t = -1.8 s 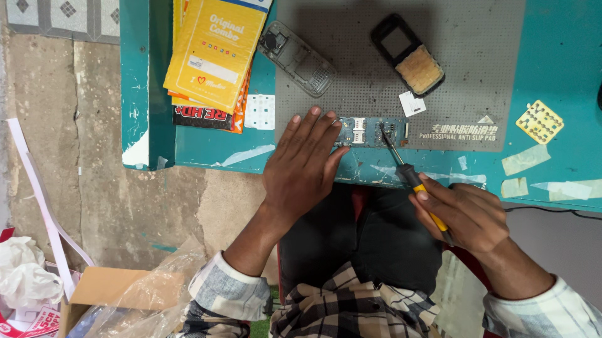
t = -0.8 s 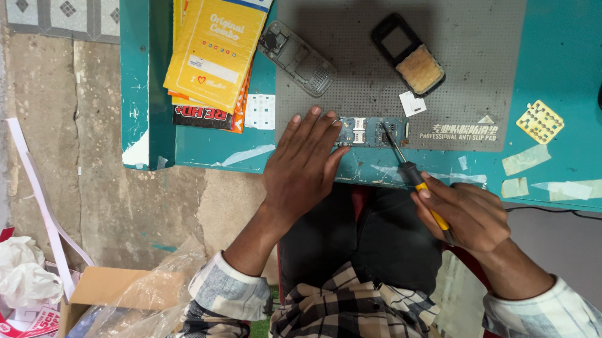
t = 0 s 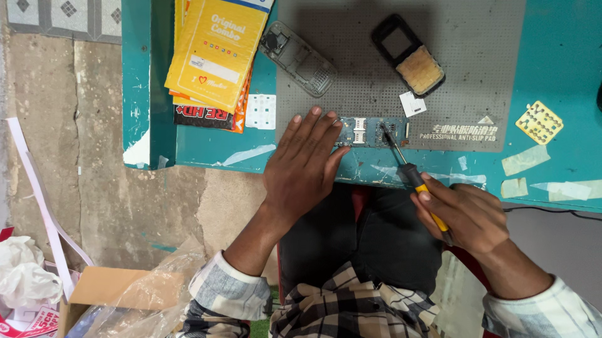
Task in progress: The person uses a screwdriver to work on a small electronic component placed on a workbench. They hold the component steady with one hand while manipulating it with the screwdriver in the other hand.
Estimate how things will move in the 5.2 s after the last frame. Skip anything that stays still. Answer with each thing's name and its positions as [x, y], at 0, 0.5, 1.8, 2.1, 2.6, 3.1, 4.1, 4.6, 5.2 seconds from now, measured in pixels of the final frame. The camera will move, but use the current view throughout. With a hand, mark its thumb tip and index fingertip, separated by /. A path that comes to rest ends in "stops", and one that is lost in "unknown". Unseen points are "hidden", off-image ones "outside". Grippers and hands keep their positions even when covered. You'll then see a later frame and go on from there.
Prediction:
yellow and black screwdriver-like soldering iron: [417, 181] [412, 181] [406, 182] [408, 181] [412, 180] [424, 185] [480, 172] [432, 180] [423, 178]
right hand: [413, 194]/[422, 190] [415, 193]/[417, 191] [408, 193]/[414, 193] [407, 192]/[415, 191] [411, 191]/[423, 192] [429, 195]/[441, 196] [504, 180]/[502, 189] [438, 187]/[452, 192] [423, 187]/[441, 197]

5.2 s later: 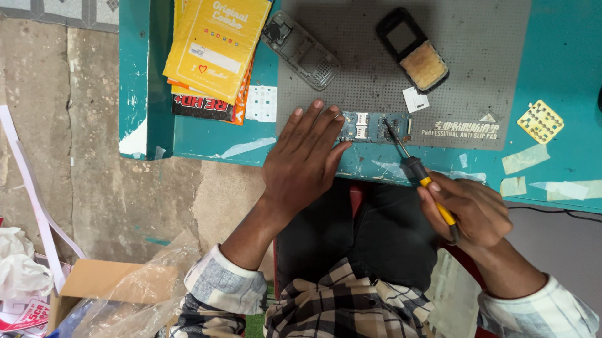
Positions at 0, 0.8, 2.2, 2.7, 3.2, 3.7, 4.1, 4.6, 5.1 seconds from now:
yellow and black screwdriver-like soldering iron: [421, 175] [419, 175] [417, 176] [416, 176] [415, 175] [411, 176] stops
right hand: [422, 184]/[439, 194] [417, 187]/[436, 193] [418, 184]/[428, 187] [415, 185]/[430, 192] [415, 184]/[430, 194] [410, 185]/[423, 190] stops

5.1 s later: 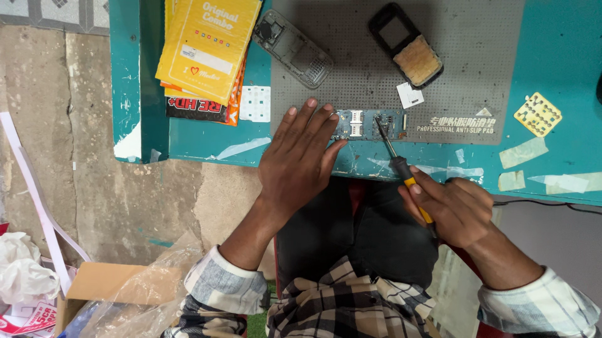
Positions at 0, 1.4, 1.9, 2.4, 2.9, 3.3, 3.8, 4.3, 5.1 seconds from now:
right hand: [404, 183]/[422, 193] [407, 182]/[422, 193] [404, 183]/[419, 191] [408, 185]/[415, 185] [409, 185]/[414, 189] [406, 187]/[412, 191] [408, 186]/[412, 189] [411, 186]/[416, 186] [405, 186]/[411, 184]

